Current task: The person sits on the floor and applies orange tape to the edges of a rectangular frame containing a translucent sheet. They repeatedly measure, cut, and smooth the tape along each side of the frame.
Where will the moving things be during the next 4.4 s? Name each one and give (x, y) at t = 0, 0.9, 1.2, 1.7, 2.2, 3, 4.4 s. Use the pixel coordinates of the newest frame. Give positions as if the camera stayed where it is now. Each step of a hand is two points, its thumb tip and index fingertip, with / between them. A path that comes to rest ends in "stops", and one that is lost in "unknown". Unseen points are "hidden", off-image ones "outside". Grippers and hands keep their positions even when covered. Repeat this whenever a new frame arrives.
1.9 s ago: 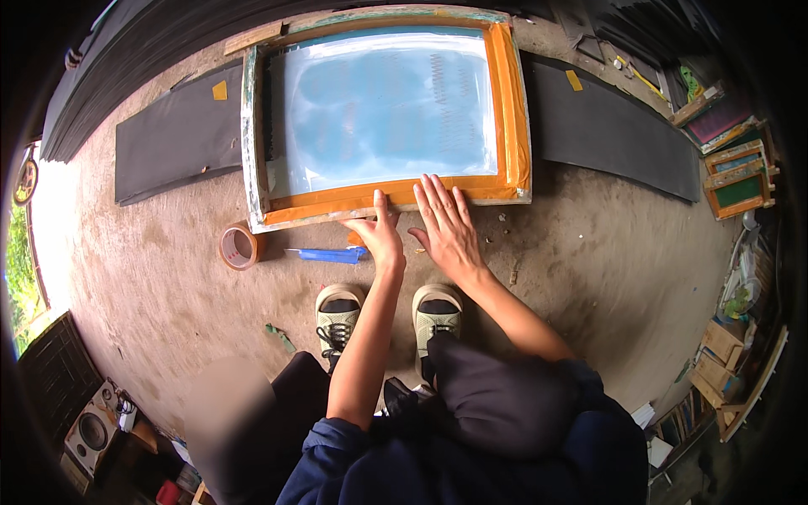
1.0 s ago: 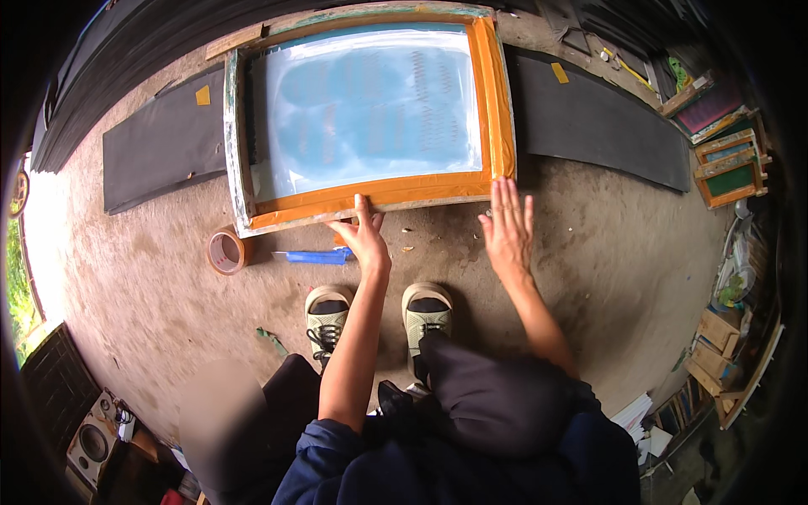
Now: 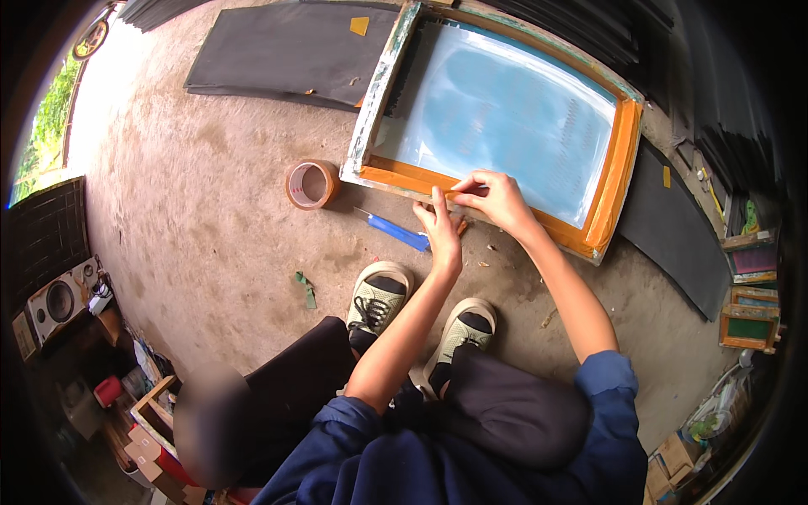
left hand: (442, 189)/(420, 195) (387, 186)/(403, 181) (364, 179)/(368, 168) (361, 178)/(367, 167) (366, 173)/(366, 165) (371, 166)/(365, 162) (530, 285)/(544, 235)
right hand: (459, 198)/(459, 190) (381, 171)/(386, 168) (415, 183)/(420, 180) (356, 163)/(367, 160) (394, 186)/(416, 178) (505, 220)/(514, 214) (546, 267)/(582, 251)

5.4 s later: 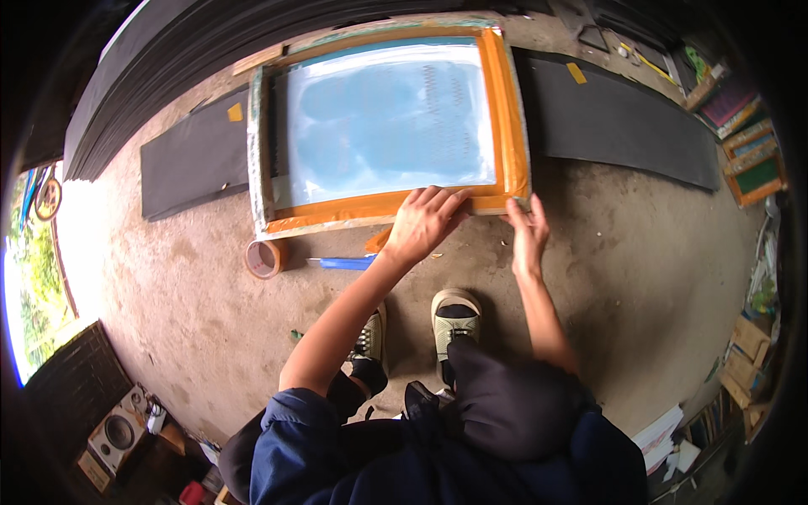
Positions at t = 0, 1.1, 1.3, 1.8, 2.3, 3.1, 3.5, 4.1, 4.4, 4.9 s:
left hand: (461, 219)/(464, 191) (340, 216)/(338, 196) (333, 217)/(333, 204) (343, 246)/(337, 213) (334, 221)/(307, 199) (339, 213)/(334, 208) (323, 218)/(285, 194) (305, 211)/(276, 189) (292, 211)/(274, 192) (288, 212)/(276, 194)
right hand: (511, 200)/(529, 193) (379, 207)/(374, 188) (378, 208)/(374, 191) (378, 228)/(352, 201) (375, 196)/(368, 181) (375, 203)/(383, 194) (402, 198)/(407, 192) (341, 208)/(346, 202) (321, 215)/(326, 207) (306, 218)/(312, 210)

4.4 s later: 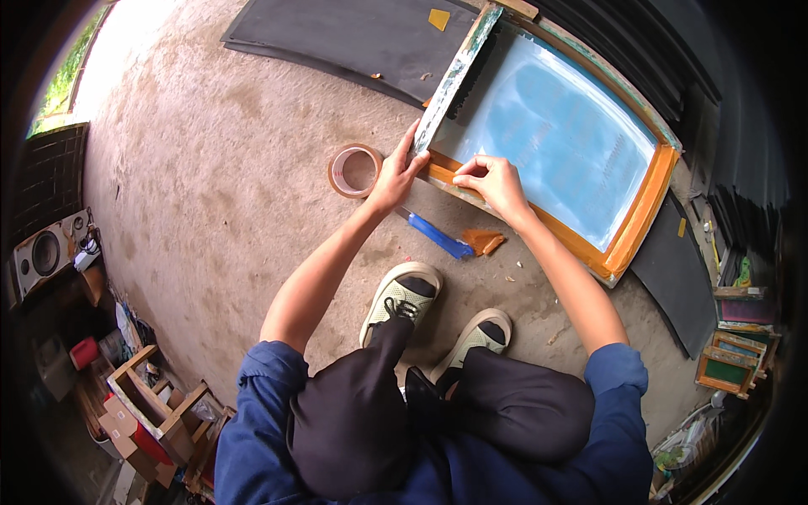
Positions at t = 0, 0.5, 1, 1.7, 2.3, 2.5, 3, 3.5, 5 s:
left hand: (429, 153)/(417, 120) (422, 150)/(417, 122) (421, 148)/(417, 119) (411, 145)/(409, 120) (529, 279)/(550, 226) (515, 279)/(534, 223) (512, 271)/(553, 224) (533, 288)/(559, 238) (442, 162)/(447, 133)
right hand: (452, 178)/(458, 174) (434, 169)/(446, 167) (493, 199)/(503, 200) (565, 250)/(586, 243) (593, 260)/(623, 257) (593, 262)/(620, 259) (606, 269)/(616, 257) (615, 272)/(618, 260) (514, 217)/(526, 184)

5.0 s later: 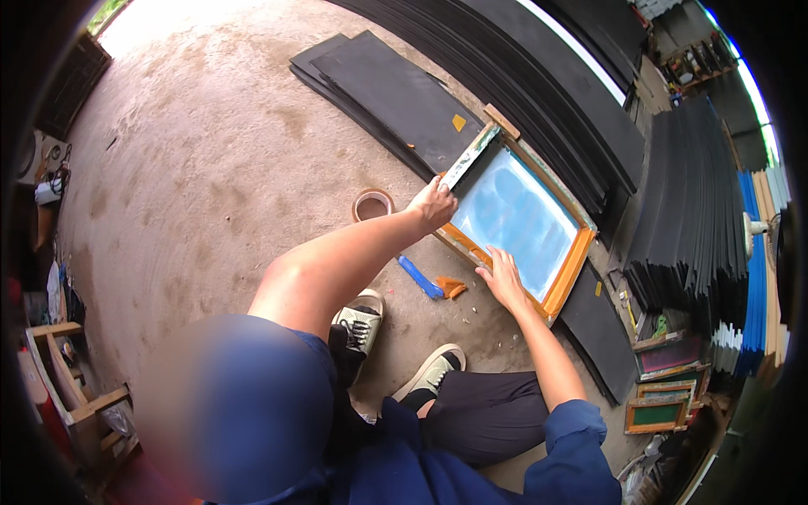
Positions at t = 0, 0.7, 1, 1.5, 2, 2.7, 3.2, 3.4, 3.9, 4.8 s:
left hand: (441, 219)/(449, 200) (465, 253)/(461, 248) (465, 251)/(459, 246) (505, 288)/(507, 281) (505, 313)/(529, 299) (345, 272)/(328, 237) (346, 259)/(340, 235) (366, 248)/(371, 220) (421, 222)/(436, 205) (454, 238)/(450, 231)
right hand: (480, 268)/(491, 246) (473, 264)/(478, 264) (498, 283)/(506, 285) (539, 313)/(544, 320) (544, 322)/(546, 323) (487, 292)/(490, 291) (433, 288)/(428, 283) (420, 288)/(414, 284) (475, 254)/(482, 243) (511, 286)/(539, 287)

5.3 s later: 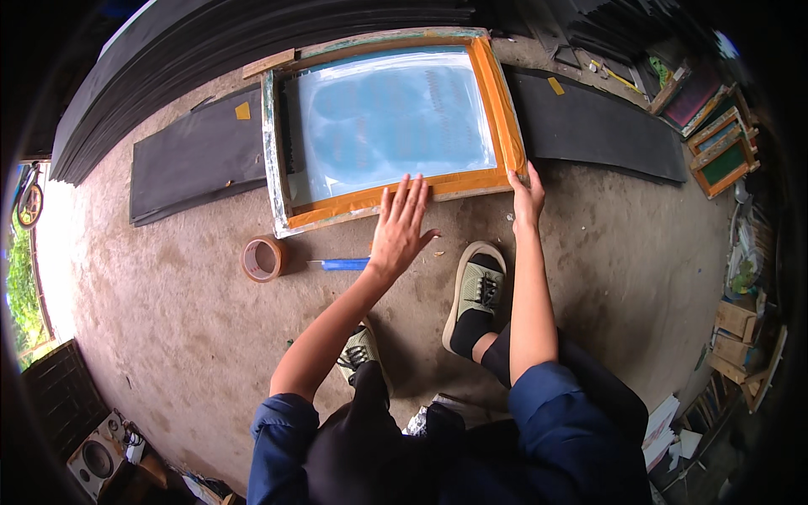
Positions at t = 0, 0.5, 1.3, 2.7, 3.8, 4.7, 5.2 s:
left hand: (438, 232)/(421, 182) (389, 207)/(385, 191) (366, 223)/(369, 199) (233, 288)/(223, 257) (387, 235)/(375, 195) (368, 237)/(350, 200) (482, 232)/(479, 181)
right hand: (510, 171)/(527, 162) (421, 197)/(425, 182) (390, 194)/(406, 189) (522, 172)/(517, 155) (489, 203)/(501, 175) (408, 227)/(413, 193) (530, 182)/(527, 170)

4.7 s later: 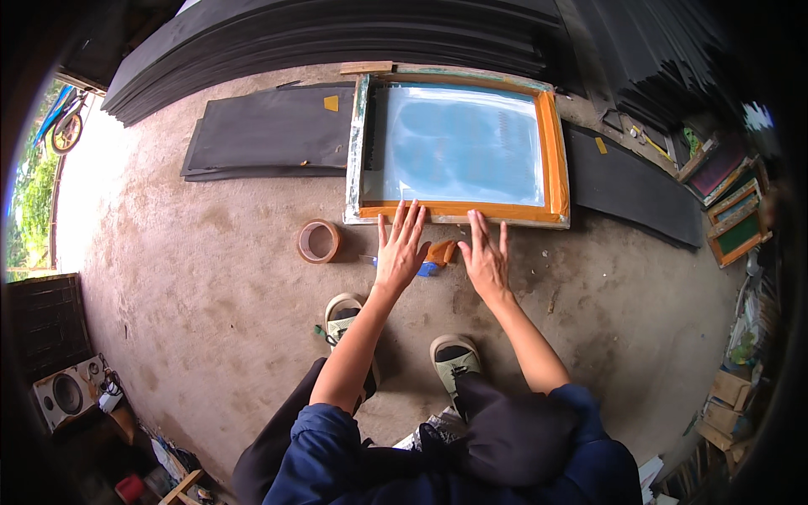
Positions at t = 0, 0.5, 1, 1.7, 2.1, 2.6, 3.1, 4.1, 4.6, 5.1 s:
roll of orange-brown tape: (319, 241) (319, 241) (319, 241) (319, 241) (319, 241) (319, 241) (319, 241) (362, 268) (313, 245) (310, 253)
left hand: (424, 244)/(418, 206) (521, 260)/(528, 215) (520, 271)/(528, 228) (497, 256)/(501, 215) (429, 263)/(412, 224) (314, 301)/(313, 266) (319, 278)/(314, 262) (372, 293)/(375, 276) (318, 260)/(314, 251) (332, 258)/(321, 252)
right hand: (463, 242)/(474, 213) (568, 225)/(566, 214) (553, 218)/(562, 211) (552, 217)/(560, 210) (566, 221)/(565, 211) (516, 228)/(503, 228) (395, 266)/(393, 259) (446, 205)/(434, 207) (512, 203)/(517, 191) (465, 224)/(469, 202)

